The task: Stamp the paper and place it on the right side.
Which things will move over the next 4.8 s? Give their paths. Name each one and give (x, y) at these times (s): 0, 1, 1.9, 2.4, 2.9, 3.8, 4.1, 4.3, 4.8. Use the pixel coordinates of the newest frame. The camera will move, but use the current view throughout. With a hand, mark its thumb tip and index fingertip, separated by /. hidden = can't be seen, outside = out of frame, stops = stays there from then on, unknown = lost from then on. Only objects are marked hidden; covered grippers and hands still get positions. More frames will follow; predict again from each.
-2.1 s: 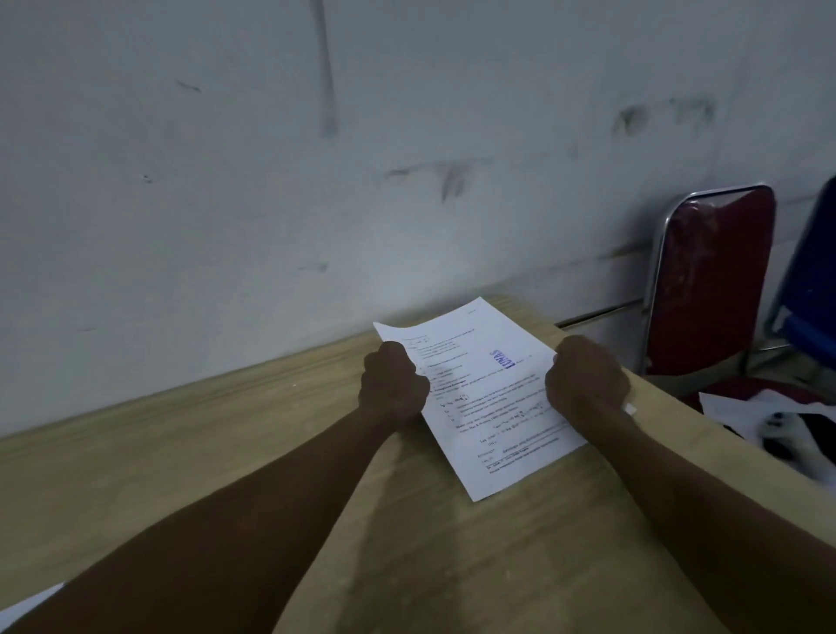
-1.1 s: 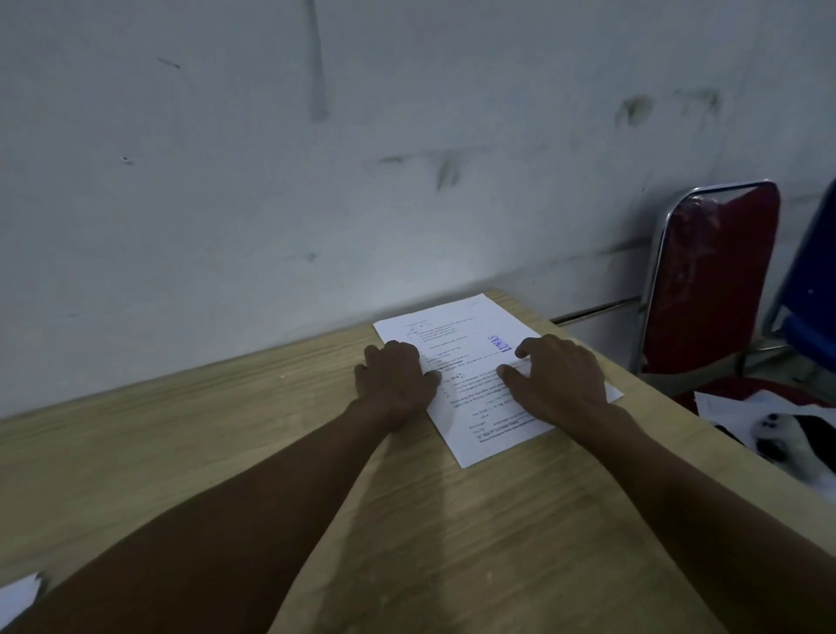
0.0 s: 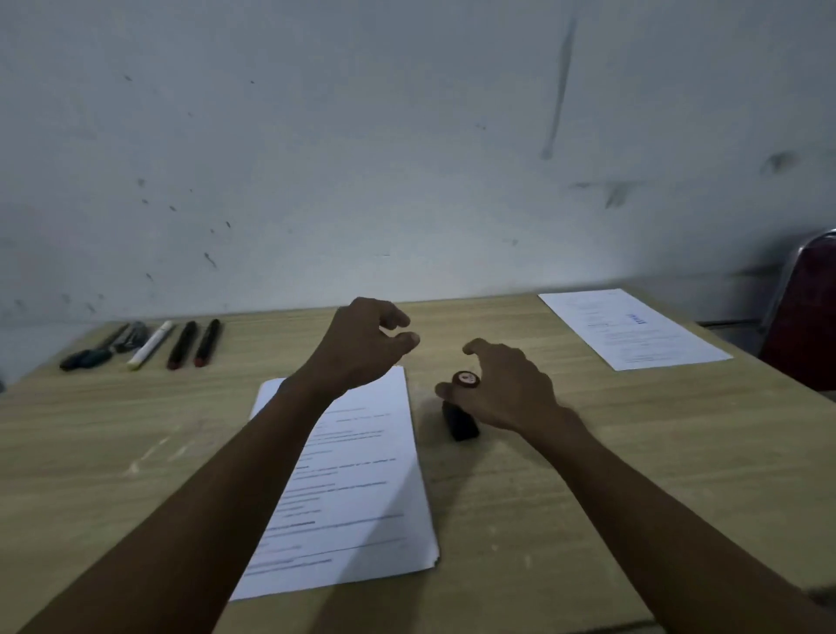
rubber stamp with red knob: (462, 403) (359, 427) (350, 428) (347, 432) (364, 419) (441, 406) stops
left hand: (418, 336)/(408, 324) (326, 470)/(322, 422) (326, 466)/(321, 419) (325, 466)/(320, 421) (329, 447)/(320, 406) (345, 413)/(340, 389) (334, 416)/(330, 392) (333, 419)/(329, 395) (323, 417)/(319, 395)
right hand: (436, 382)/(464, 347) (354, 406)/(365, 401) (350, 420)/(363, 409) (350, 422)/(364, 403) (369, 392)/(384, 388) (440, 389)/(445, 372) (443, 386)/(452, 367) (444, 387)/(453, 364) (432, 401)/(467, 353)

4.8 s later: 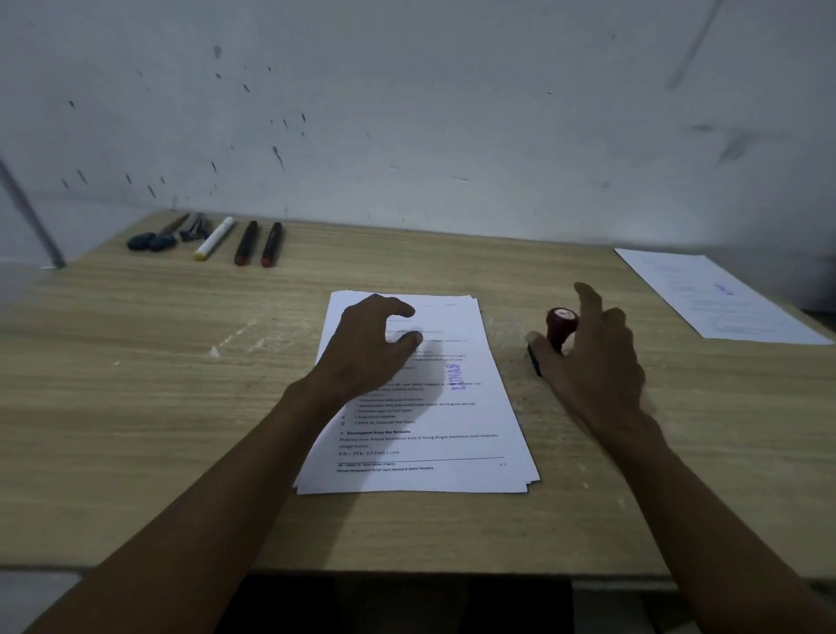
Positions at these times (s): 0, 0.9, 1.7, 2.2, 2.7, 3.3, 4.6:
printed sheet with lists: (410, 387) (409, 382) (417, 368) (400, 352) (417, 281) (603, 244) (695, 309)
left hand: (417, 331)/(411, 309) (353, 352)/(329, 331) (345, 338)/(320, 323) (326, 316)/(326, 314) (343, 245)/(338, 242) (546, 194)/(537, 194) (656, 270)/(649, 265)
right hand: (533, 334)/(577, 290) (479, 384)/(495, 379) (506, 360)/(503, 364) (498, 344)/(495, 345) (514, 307)/(512, 326) (708, 239)/(701, 256) (761, 293)/(773, 299)

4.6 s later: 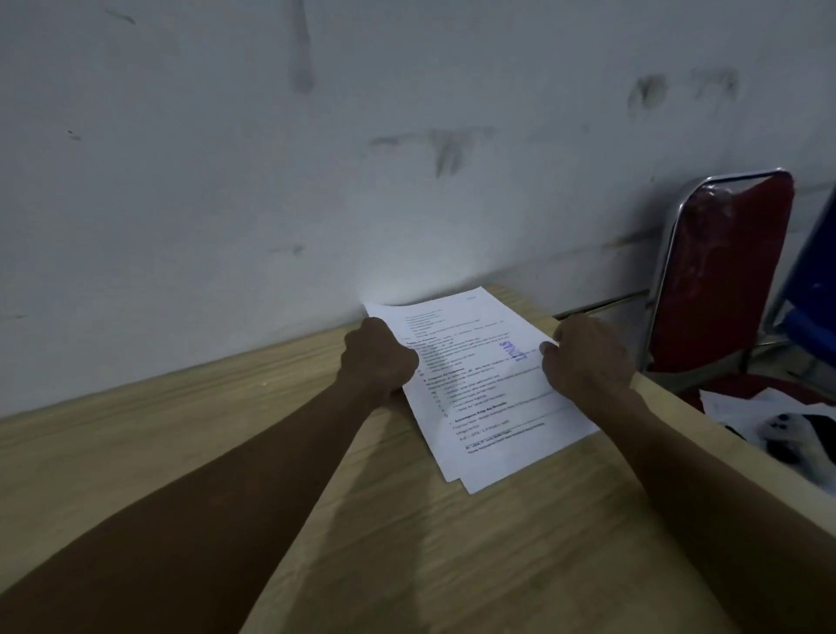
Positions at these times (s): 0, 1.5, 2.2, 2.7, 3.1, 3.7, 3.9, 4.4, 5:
printed sheet with lists: (483, 382) (491, 357) stops
left hand: (404, 356)/(398, 347) (395, 364)/(380, 369) outside outside unknown
right hand: (544, 340)/(561, 342) (433, 399)/(447, 377) outside unknown

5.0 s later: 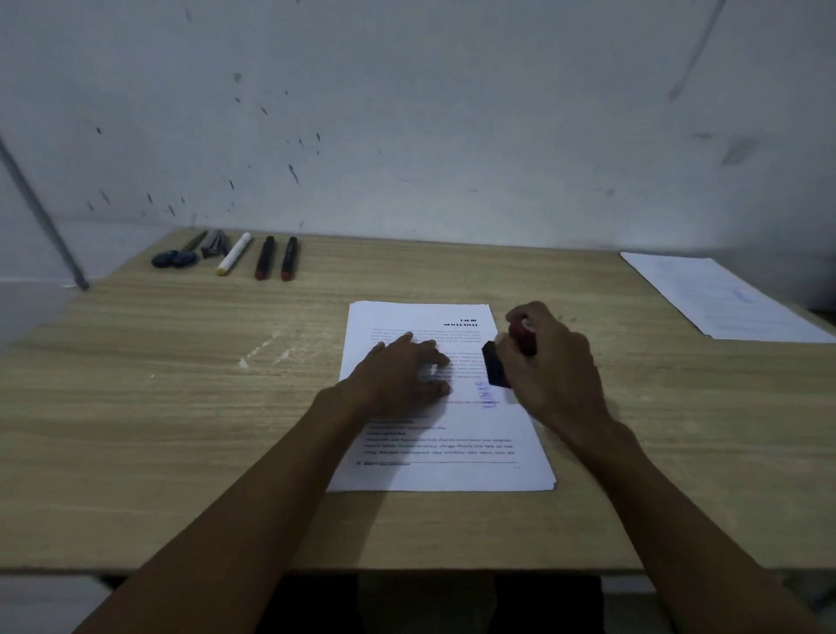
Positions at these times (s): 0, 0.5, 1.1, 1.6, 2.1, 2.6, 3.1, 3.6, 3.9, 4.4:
rubber stamp with red knob: (509, 352) (595, 345) (570, 344) stops
printed sheet with bold chapter heading: (431, 392) (431, 392) (431, 392) (431, 392) (431, 392) (439, 386) (458, 373) (462, 298) (526, 269) (674, 271)
left hand: (449, 385)/(447, 354) (481, 347)/(476, 320) (458, 336)/(456, 312) (432, 336)/(428, 315) (388, 367)/(350, 362) (376, 362)/(347, 347) (372, 346)/(346, 350) (380, 293)/(382, 303) (454, 243)/(444, 257) (649, 207)/(625, 215)
right hand: (501, 332)/(505, 322) (587, 330)/(586, 316) (563, 330)/(565, 305) (561, 332)/(606, 302) (483, 396)/(522, 402) (513, 377)/(527, 391) (529, 360)/(532, 373) (563, 300)/(559, 316) (638, 272)/(631, 284) (770, 269)/(774, 290)

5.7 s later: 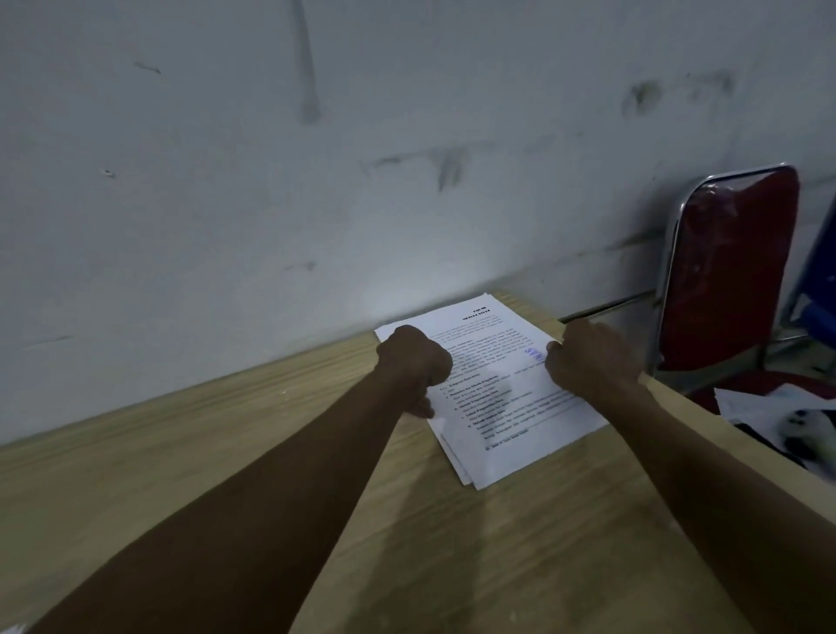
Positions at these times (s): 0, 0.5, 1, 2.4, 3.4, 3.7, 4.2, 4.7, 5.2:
printed sheet with bold chapter heading: (490, 382) (494, 377) (501, 352) stops
left hand: (444, 378)/(430, 374) (443, 364)/(420, 365) (183, 446)/(194, 431) unknown
right hand: (549, 345)/(570, 343) (518, 360)/(535, 344) outside/(237, 545) outside outside outside outside outside outside

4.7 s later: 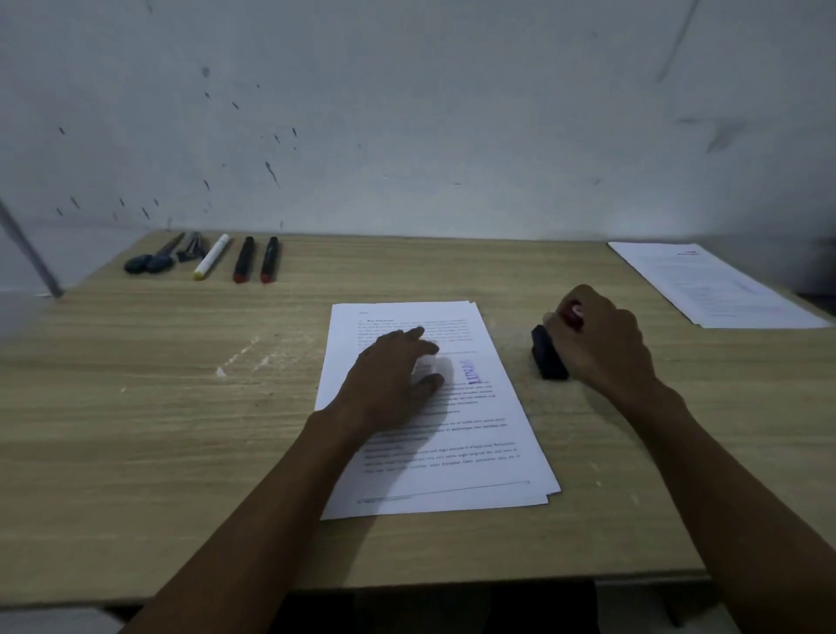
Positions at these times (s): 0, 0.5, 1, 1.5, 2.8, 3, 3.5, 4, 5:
printed sheet with paragraphs: (421, 403) (421, 403) (421, 403) (421, 403) (429, 353) (456, 316) (572, 265) (687, 269) (702, 295)
left hand: (441, 377)/(435, 347) (442, 360)/(439, 332) (426, 352)/(417, 331) (363, 351)/(339, 347) (342, 330)/(311, 320) (359, 304)/(358, 297) (498, 211)/(484, 207) (631, 219)/(612, 203) (662, 263)/(655, 260)
right hand: (547, 312)/(559, 317) (550, 329)/(553, 323) (540, 325)/(546, 302) (535, 337)/(573, 337) (509, 363)/(515, 356) (550, 323)/(549, 324) (658, 281)/(656, 292) (773, 262)/(785, 266) (758, 278)/(780, 282)

